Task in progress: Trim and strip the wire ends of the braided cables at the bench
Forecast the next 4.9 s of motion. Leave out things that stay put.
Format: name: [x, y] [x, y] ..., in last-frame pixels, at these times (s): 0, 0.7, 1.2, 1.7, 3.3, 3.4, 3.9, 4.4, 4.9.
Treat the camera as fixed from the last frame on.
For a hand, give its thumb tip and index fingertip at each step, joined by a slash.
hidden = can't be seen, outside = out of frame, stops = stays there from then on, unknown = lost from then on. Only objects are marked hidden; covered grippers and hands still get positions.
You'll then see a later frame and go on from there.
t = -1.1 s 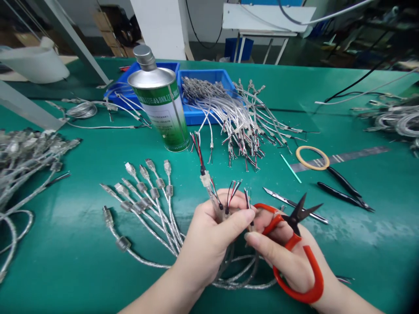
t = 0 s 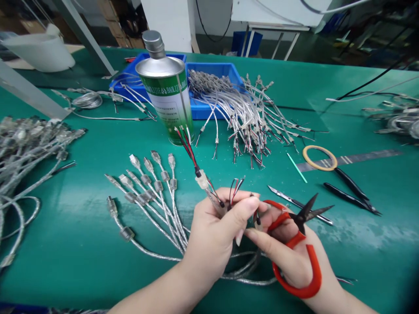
red-handled scissors: [298, 235] [289, 241] [290, 242] [287, 244] [361, 224] [348, 217] [349, 212] [345, 219] [360, 227]
bunch of silver braided cables: [226, 258] [227, 261] [222, 262] [224, 261] [243, 263] [245, 265] [254, 270] [262, 268] [263, 269]
left hand: [254, 198]/[252, 202] [255, 197]/[259, 210] [253, 197]/[248, 203] [254, 200]/[246, 204] [269, 214]/[266, 213] [273, 218]/[272, 219] [279, 222]/[287, 228] [280, 222]/[290, 236] [282, 226]/[289, 235]
right hand: [247, 228]/[260, 233] [245, 246]/[249, 245] [244, 243]/[253, 245] [242, 248]/[252, 249] [289, 203]/[273, 185] [289, 202]/[275, 186] [291, 197]/[275, 197] [291, 205]/[278, 202] [299, 206]/[293, 216]

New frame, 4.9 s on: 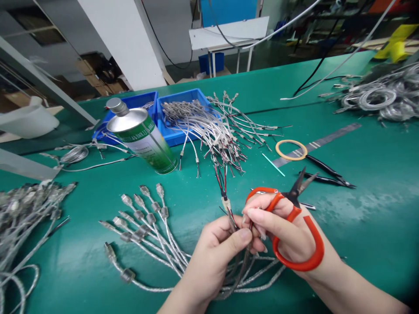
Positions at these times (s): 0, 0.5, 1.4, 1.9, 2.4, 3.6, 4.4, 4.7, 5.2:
red-handled scissors: [293, 215] [316, 195] [302, 197] [266, 227] [269, 226] [294, 213] [261, 238] [259, 242] [260, 245]
bunch of silver braided cables: [233, 274] [234, 273] [230, 271] [223, 269] [208, 278] [228, 279] [211, 274] [209, 276] [208, 277]
left hand: [250, 229]/[257, 236] [247, 227]/[250, 230] [246, 226]/[241, 228] [226, 213]/[223, 217] [223, 214]/[224, 216] [246, 227]/[243, 232] [220, 212]/[221, 220] [220, 213]/[219, 216] [220, 215]/[216, 219]
right hand: [251, 210]/[249, 220] [275, 183]/[262, 185] [264, 188]/[259, 193] [228, 229]/[231, 222] [233, 222]/[233, 236] [255, 196]/[259, 205] [224, 243]/[236, 248] [223, 248]/[234, 257] [227, 250]/[235, 254]

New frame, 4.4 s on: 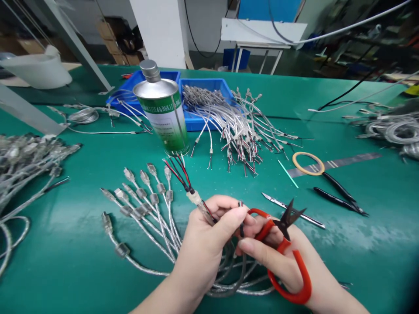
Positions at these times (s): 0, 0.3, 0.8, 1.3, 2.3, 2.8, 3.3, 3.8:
red-handled scissors: [284, 244] [281, 248] [279, 252] [292, 236] [279, 239] [277, 233] [340, 214] [310, 235]
bunch of silver braided cables: [225, 270] [223, 272] [221, 273] [226, 273] [226, 273] [222, 275] [242, 278] [244, 277]
left hand: [245, 207]/[245, 216] [243, 209]/[243, 212] [244, 210]/[239, 214] [242, 205]/[242, 202] [240, 204]/[237, 204] [226, 193]/[231, 196] [267, 226]/[271, 223] [251, 207]/[252, 210]
right hand: [242, 240]/[250, 248] [240, 245]/[247, 257] [241, 249]/[246, 254] [247, 232]/[253, 234] [239, 235]/[251, 234] [243, 224]/[253, 226] [293, 196]/[281, 192] [267, 223]/[263, 230]

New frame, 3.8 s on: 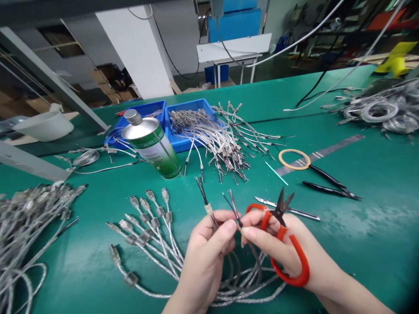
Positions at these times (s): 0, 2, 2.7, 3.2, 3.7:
red-handled scissors: [281, 232] hidden hidden hidden [270, 231]
bunch of silver braided cables: [229, 281] hidden hidden hidden [166, 276]

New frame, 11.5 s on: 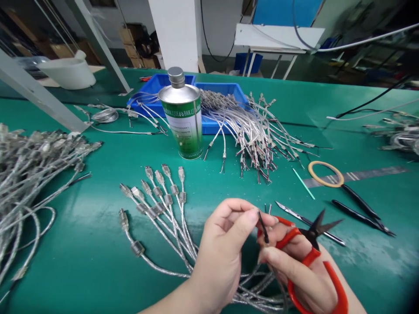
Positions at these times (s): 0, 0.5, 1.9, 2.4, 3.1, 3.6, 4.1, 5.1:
red-handled scissors: [312, 254] [307, 252] [305, 255] [311, 252] [299, 259] [296, 257] [297, 259] [345, 222]
left hand: [255, 209]/[256, 213] [257, 211]/[258, 216] [260, 214]/[263, 218] [273, 229]/[273, 234] [263, 214]/[262, 221] [258, 213]/[256, 223] [261, 217]/[255, 227] [293, 243]/[273, 227]
right hand: [264, 248]/[265, 250] [268, 245]/[257, 258] [256, 245]/[271, 249] [261, 240]/[276, 246] [252, 257]/[265, 253] [251, 257]/[261, 257] [254, 265]/[263, 261] [300, 212]/[302, 205]

